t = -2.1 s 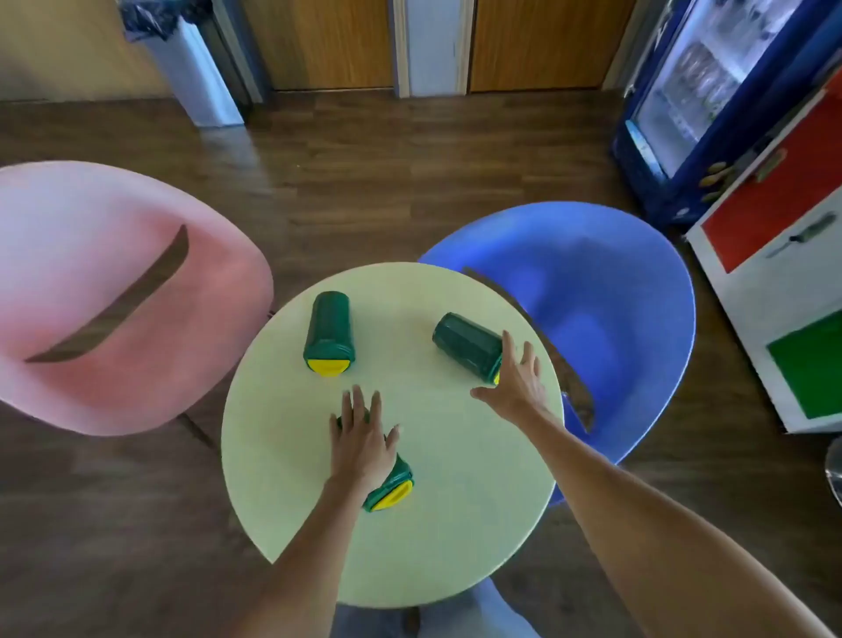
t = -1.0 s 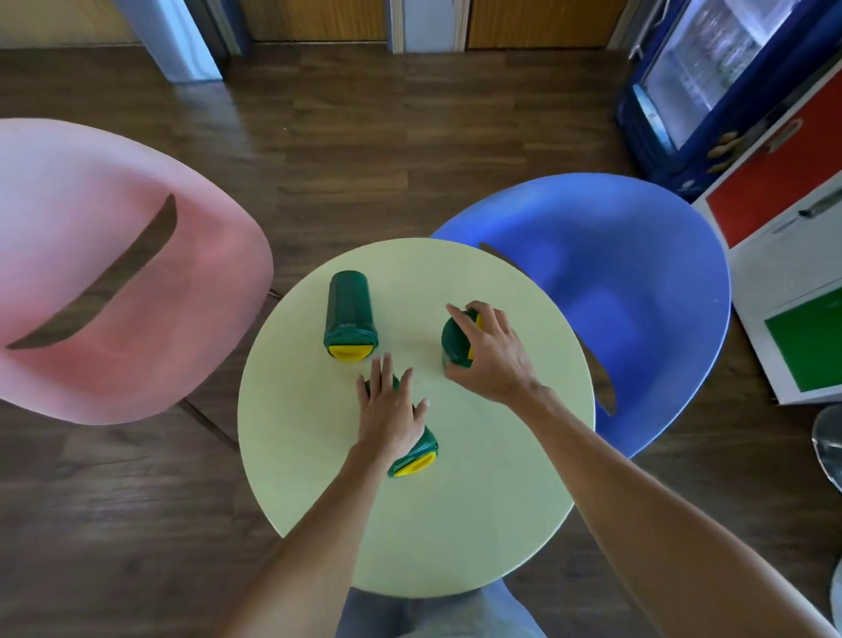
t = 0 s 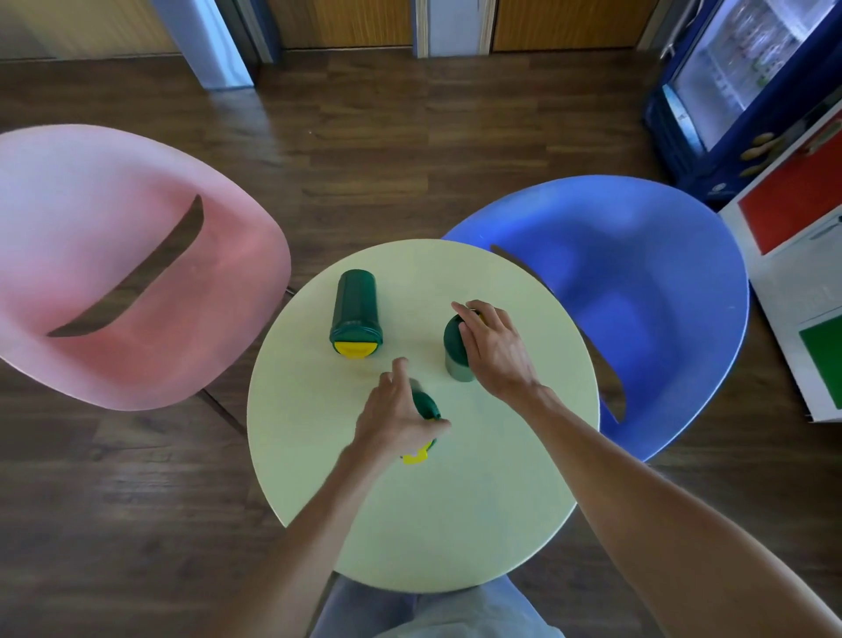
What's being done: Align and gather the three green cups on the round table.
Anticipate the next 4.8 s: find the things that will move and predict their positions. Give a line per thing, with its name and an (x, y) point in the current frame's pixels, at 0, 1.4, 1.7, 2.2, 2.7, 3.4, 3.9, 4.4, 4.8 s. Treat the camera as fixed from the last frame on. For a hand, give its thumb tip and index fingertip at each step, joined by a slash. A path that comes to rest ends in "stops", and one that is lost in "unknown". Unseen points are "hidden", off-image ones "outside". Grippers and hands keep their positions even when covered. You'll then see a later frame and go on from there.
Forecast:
green cup with yellow lid flap: (464, 346) (465, 345) (469, 343) (460, 333) (457, 328) (443, 319) stops
green cup with yellow lid flap: (417, 420) (404, 398) stops
green cup with yellow lid flap: (357, 313) (369, 317) (379, 323) (385, 320) (388, 322) (392, 321) stops
left hand: (446, 423)/(412, 369) (390, 330)/(356, 288) (398, 341)/(370, 282) (392, 333)/(378, 282) (392, 339)/(396, 281) (398, 346)/(396, 280) stops
right hand: (469, 325)/(459, 307) (468, 326)/(459, 305) (469, 327)/(499, 286) (459, 324)/(476, 303) (441, 340)/(464, 284) (423, 341)/(455, 278) stops

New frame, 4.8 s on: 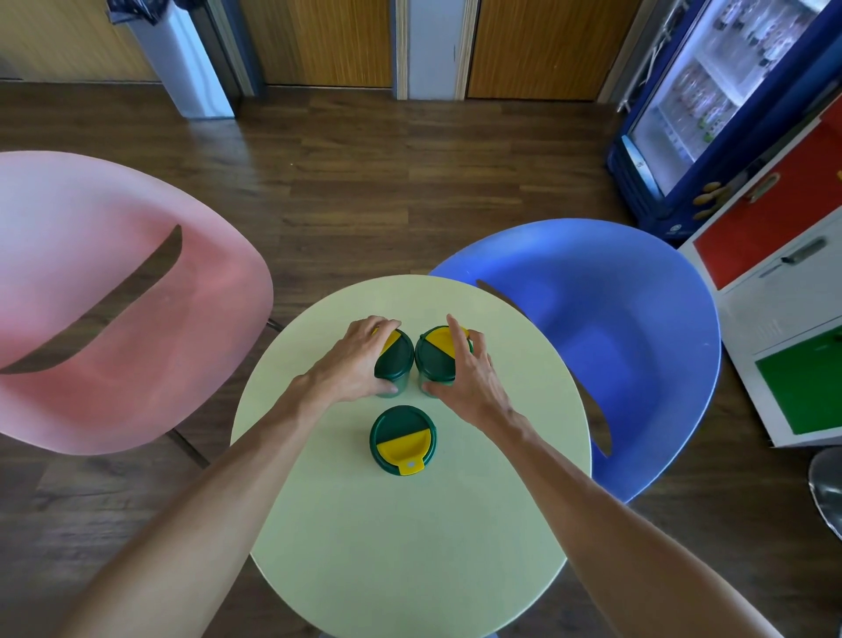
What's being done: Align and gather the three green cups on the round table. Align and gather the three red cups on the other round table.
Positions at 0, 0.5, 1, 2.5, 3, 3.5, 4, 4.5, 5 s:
green cup with yellow lid flap: (403, 439) (403, 439) (403, 434) (416, 407) (414, 409) (414, 409) hidden hidden hidden
left hand: (398, 389)/(397, 321) (357, 403)/(338, 361) (396, 472)/(384, 425) (408, 442)/(397, 406) (402, 458)/(383, 415) (507, 543)/(497, 507) outside unknown
right hand: (424, 385)/(451, 316) (451, 416)/(489, 364) (412, 470)/(422, 422) (417, 443)/(429, 400) (425, 450)/(445, 398) (537, 535)/(565, 506) outside unknown

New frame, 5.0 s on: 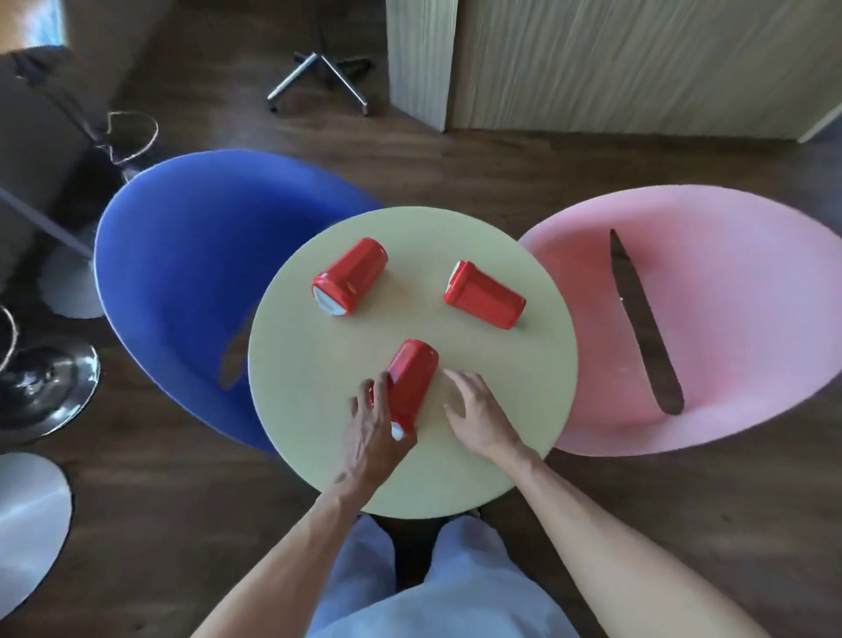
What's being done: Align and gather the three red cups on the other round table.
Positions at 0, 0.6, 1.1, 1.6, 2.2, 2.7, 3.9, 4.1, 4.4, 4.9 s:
red cup with white lid flap: (407, 384) (424, 343) (425, 339) stops
red cup with white lid flap: (483, 295) (483, 295) (482, 293) (466, 263) (476, 275) (477, 273) (457, 269) stops
red cup with white lid flap: (350, 276) (350, 276) (350, 276) (350, 276) (352, 275) (393, 278) (406, 272) stops
left hand: (411, 438)/(386, 379) (441, 369)/(423, 318) (453, 351)/(418, 304) (388, 306)/(362, 284) (366, 308)/(335, 268) (412, 297)/(399, 242) (413, 297)/(413, 232) (413, 299)/(412, 230) (381, 300)/(354, 255) (408, 371)/(403, 337)
right hand: (445, 407)/(447, 370) (471, 377)/(483, 347) (457, 310)/(460, 256) (450, 278)/(469, 232) (458, 297)/(483, 238) (458, 292)/(483, 237) (436, 291)/(469, 234) (436, 295)/(471, 232) (460, 316)/(502, 268) (425, 371)/(438, 331)

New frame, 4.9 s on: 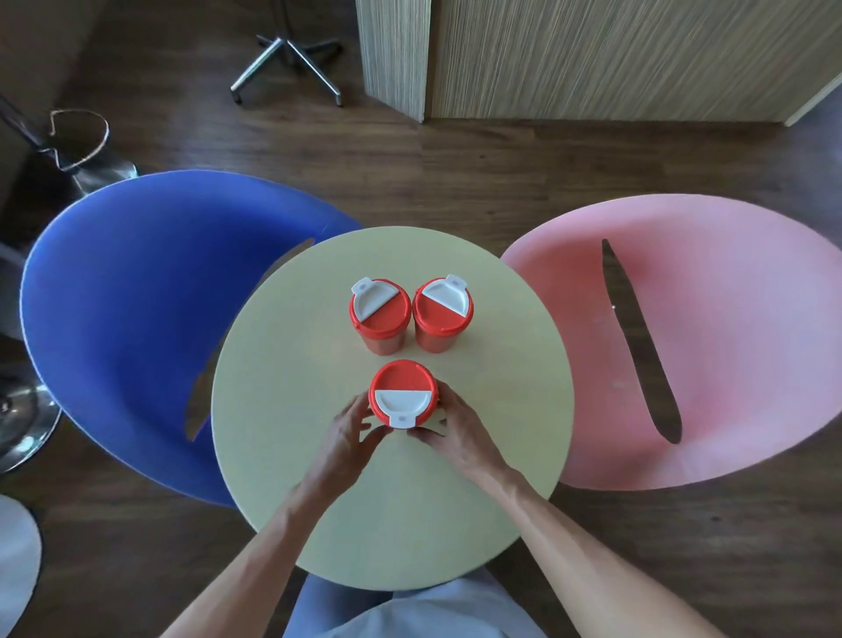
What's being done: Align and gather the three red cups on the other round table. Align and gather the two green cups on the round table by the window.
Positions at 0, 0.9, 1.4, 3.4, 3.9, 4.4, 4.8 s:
red cup with white lid flap: (403, 393) (415, 363) (412, 367) hidden hidden hidden hidden
left hand: (389, 428)/(383, 388) (394, 404)/(382, 361) (315, 450)/(293, 423) unknown
right hand: (408, 430)/(422, 381) (426, 404)/(442, 354) (351, 457)/(352, 433) unknown

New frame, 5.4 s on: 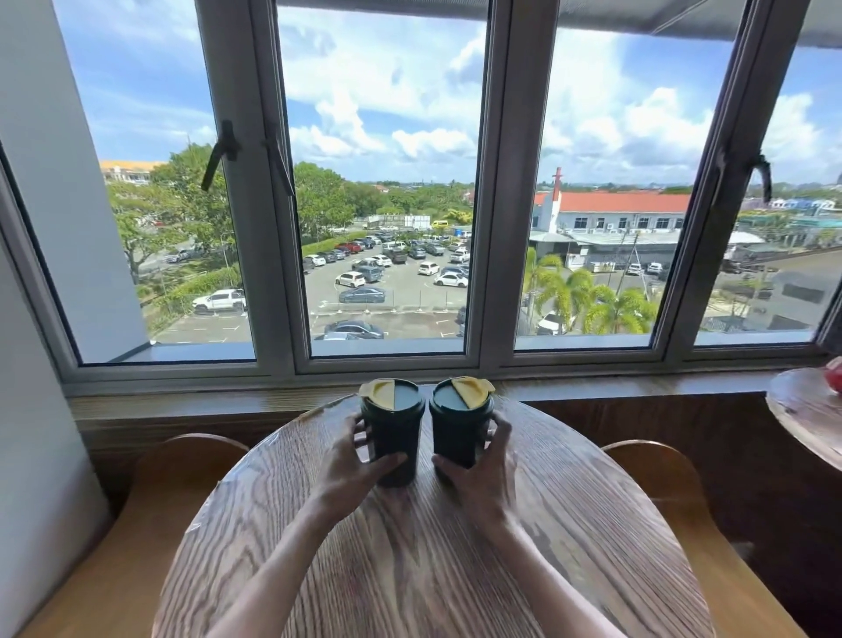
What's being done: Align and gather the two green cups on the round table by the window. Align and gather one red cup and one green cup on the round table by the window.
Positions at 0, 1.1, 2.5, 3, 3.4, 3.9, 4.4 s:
red lidded cup: (835, 375) (835, 375) (835, 375) (835, 375) outside outside (840, 396)
left hand: (406, 456)/(377, 414) (456, 514)/(442, 520) outside outside outside outside outside
right hand: (431, 463)/(481, 417) (483, 477)/(517, 437) outside unknown

